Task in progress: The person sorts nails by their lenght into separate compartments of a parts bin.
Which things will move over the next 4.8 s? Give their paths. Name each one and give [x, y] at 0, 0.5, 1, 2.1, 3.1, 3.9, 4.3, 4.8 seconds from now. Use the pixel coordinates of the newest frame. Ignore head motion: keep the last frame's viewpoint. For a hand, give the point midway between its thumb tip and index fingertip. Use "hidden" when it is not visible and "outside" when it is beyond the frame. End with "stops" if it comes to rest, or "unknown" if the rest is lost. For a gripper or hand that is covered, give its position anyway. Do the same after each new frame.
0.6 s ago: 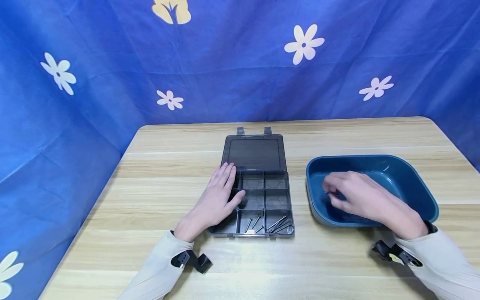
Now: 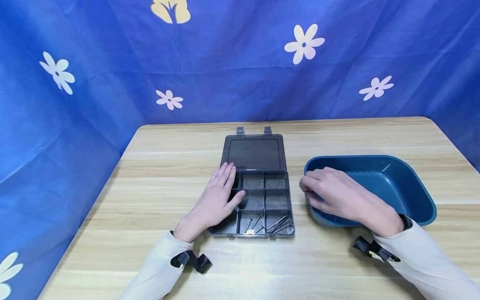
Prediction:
right hand: [294, 194] [262, 206] [234, 223] [291, 191] [332, 186] [332, 186] [334, 189] [338, 193]

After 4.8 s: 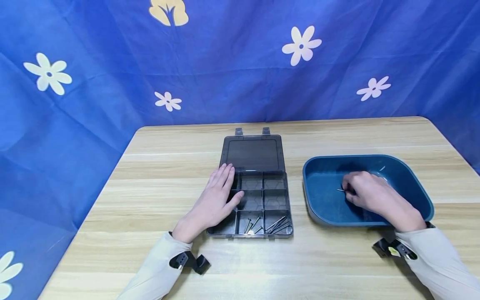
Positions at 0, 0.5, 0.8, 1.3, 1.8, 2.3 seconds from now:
short metal nail: [343, 190] [339, 188] [334, 186] [324, 185] [308, 191] [264, 210]
right hand: [335, 193] [331, 190] [327, 188] [317, 188] [299, 193] [259, 207]

